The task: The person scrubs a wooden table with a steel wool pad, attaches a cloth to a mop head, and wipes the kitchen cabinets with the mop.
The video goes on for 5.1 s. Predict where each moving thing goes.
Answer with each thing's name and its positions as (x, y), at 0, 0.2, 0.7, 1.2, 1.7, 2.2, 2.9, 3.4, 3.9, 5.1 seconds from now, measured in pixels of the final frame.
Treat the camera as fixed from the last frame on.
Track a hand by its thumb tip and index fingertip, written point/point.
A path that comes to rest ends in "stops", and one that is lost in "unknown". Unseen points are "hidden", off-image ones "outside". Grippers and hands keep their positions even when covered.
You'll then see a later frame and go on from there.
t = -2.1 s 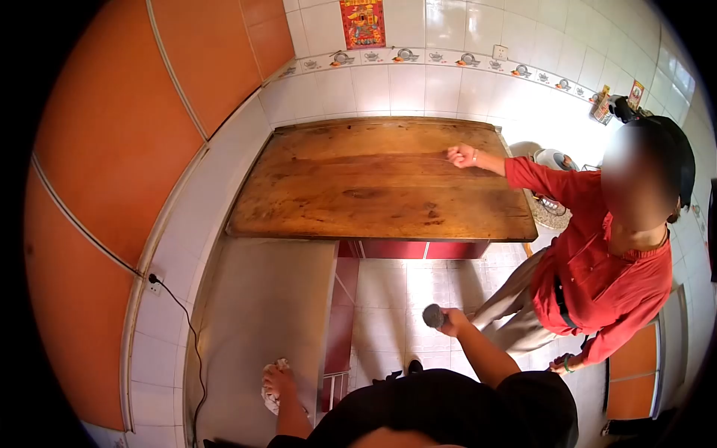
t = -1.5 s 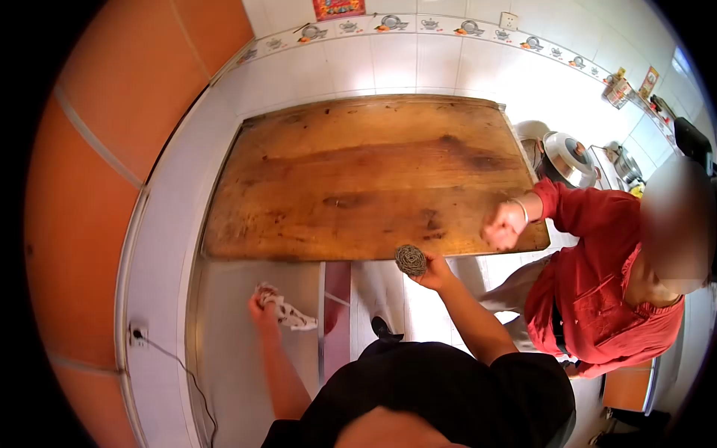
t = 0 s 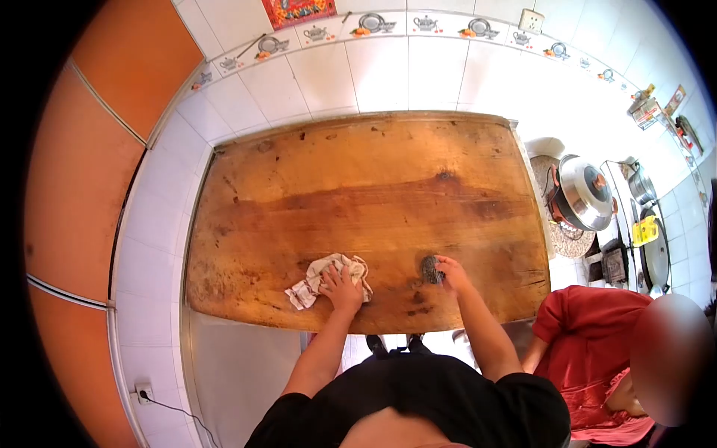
steel wool pad: (431, 269) (424, 280) (437, 286) (445, 294) (454, 286) (570, 231) (593, 100) hidden (525, 205) (450, 304)
left hand: (359, 282)/(343, 267) (352, 285)/(341, 271) (346, 283)/(341, 271) (345, 283)/(340, 270) (349, 287)/(340, 270) (351, 288)/(342, 271) (354, 300)/(347, 280) stops
right hand: (436, 265)/(430, 257) (433, 273)/(424, 266) (445, 272)/(432, 273) (453, 282)/(444, 282) (462, 272)/(453, 275) (582, 245)/(586, 221) (602, 96)/(600, 94) unknown

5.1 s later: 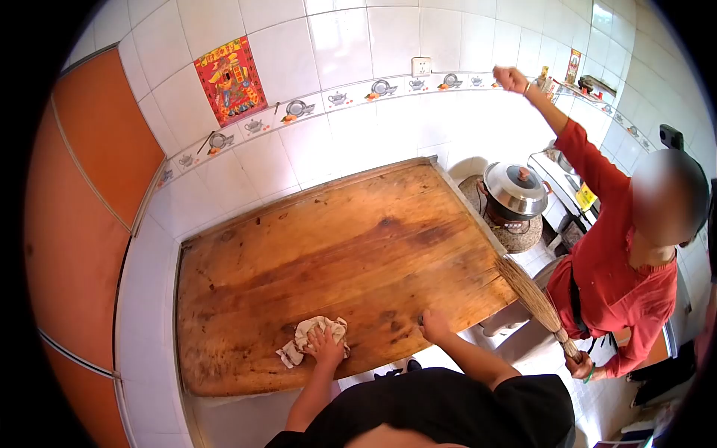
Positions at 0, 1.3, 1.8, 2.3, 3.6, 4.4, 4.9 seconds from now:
steel wool pad: (422, 321) (421, 322) hidden hidden (422, 320) (406, 324) (394, 326)
right hand: (420, 328)/(426, 317) (425, 326)/(424, 319) (426, 327)/(424, 319) (425, 326)/(424, 318) (425, 327)/(424, 316) (424, 327)/(423, 315) (397, 337)/(393, 323)

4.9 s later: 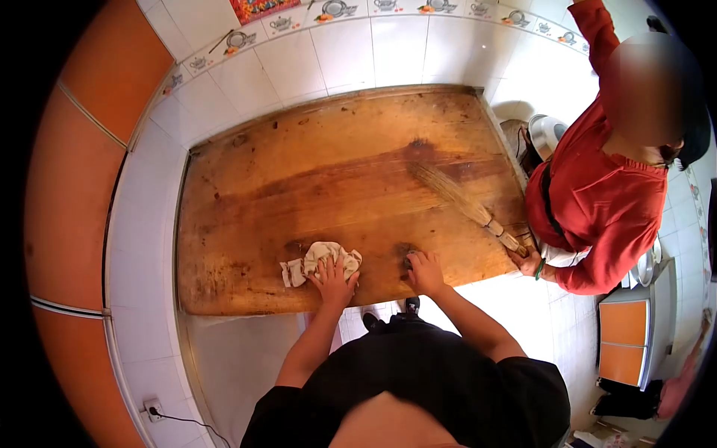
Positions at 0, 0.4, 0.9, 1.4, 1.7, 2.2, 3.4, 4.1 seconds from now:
steel wool pad: (409, 262) (410, 254) (429, 211) (482, 250) (405, 264) (489, 239) (353, 159) (433, 105)
white patterned cloth: (322, 262) (310, 255) (309, 254) (308, 253) (309, 254) (311, 254) (307, 245) (306, 245)
left hand: (356, 275)/(339, 257) (334, 258)/(321, 245) unknown
right hand: (410, 275)/(409, 259) (419, 266)/(412, 255) (427, 219)/(428, 217) (472, 253)/(471, 253) (419, 276)/(417, 268) (469, 244)/(470, 242) (370, 159)/(366, 152) (429, 108)/(429, 104)

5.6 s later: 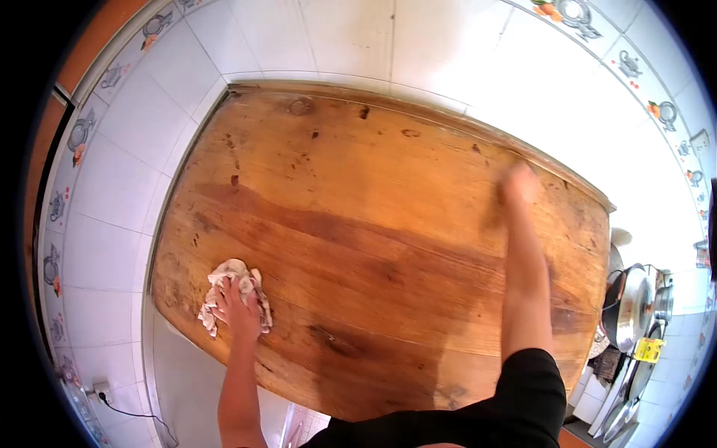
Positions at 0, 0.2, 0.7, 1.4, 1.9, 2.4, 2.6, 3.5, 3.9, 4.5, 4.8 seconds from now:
steel wool pad: (516, 168) (363, 118) (372, 115) (385, 112) (493, 154) (493, 125) (487, 121) (551, 152) (582, 174) (309, 187) (447, 106)
white patterned cloth: (234, 295) (233, 294) (204, 285) (202, 284) (205, 287) (208, 286) (208, 286) (404, 271) (403, 271) (314, 268) (173, 281)
left hand: (254, 295)/(238, 281) (246, 293)/(232, 279) (217, 283)/(204, 272) (218, 284)/(204, 272) (218, 285)/(204, 273) (217, 284)/(203, 274) (217, 283)/(203, 273) (424, 300)/(413, 282) (424, 301)/(416, 283) (328, 296)/(313, 271) (188, 286)/(177, 280)
right hand: (509, 170)/(515, 172) (374, 129)/(378, 126) (380, 121)/(386, 126) (367, 107)/(374, 107) (482, 148)/(487, 141) (488, 134)/(487, 123) (476, 132)/(477, 129) (555, 170)/(552, 162) (598, 197)/(598, 191) (320, 186)/(316, 176) (438, 114)/(443, 104)

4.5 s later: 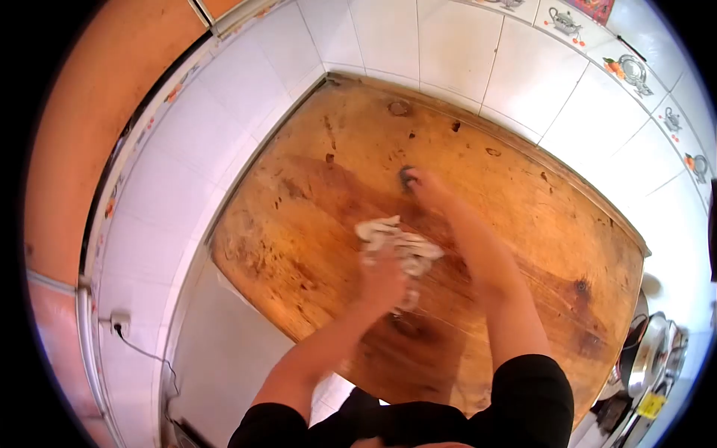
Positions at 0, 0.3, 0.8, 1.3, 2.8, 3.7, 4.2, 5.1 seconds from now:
steel wool pad: (408, 178) (526, 135) (473, 109) (486, 115) (430, 93) (453, 104) (431, 96) (463, 145)
white patterned cloth: (399, 249) (243, 236) stops
left hand: (405, 276)/(397, 251) (258, 243)/(246, 236) stops
right hand: (418, 179)/(415, 171) (518, 141)/(523, 133) (472, 120)/(471, 108) (486, 122)/(484, 112) (432, 106)/(435, 105) (449, 110)/(451, 108) (432, 104)/(434, 103) (464, 144)/(473, 140)

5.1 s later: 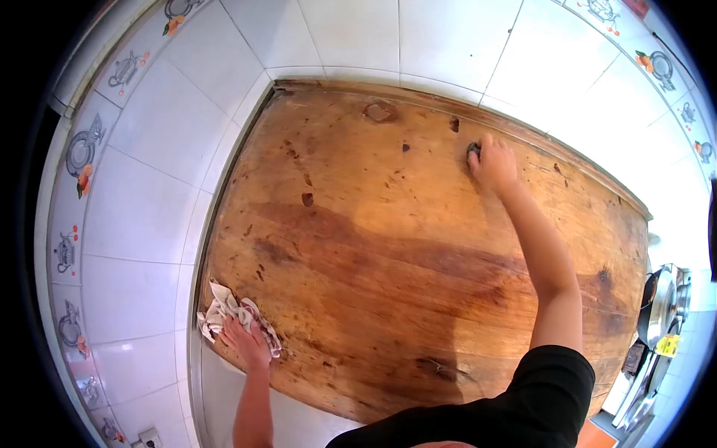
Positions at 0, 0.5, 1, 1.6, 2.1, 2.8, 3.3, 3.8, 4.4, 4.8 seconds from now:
steel wool pad: (474, 152) (468, 121) (449, 97) (424, 92) (447, 97) (453, 99) (493, 114) (442, 104) (466, 128) (473, 125)
right hand: (475, 152)/(484, 145) (465, 126)/(461, 116) (447, 102)/(444, 93) (433, 97)/(427, 90) (445, 99)/(441, 90) (442, 96)/(447, 91) (489, 113)/(485, 105) (451, 108)/(446, 95) (465, 135)/(470, 138) (465, 126)/(469, 120)

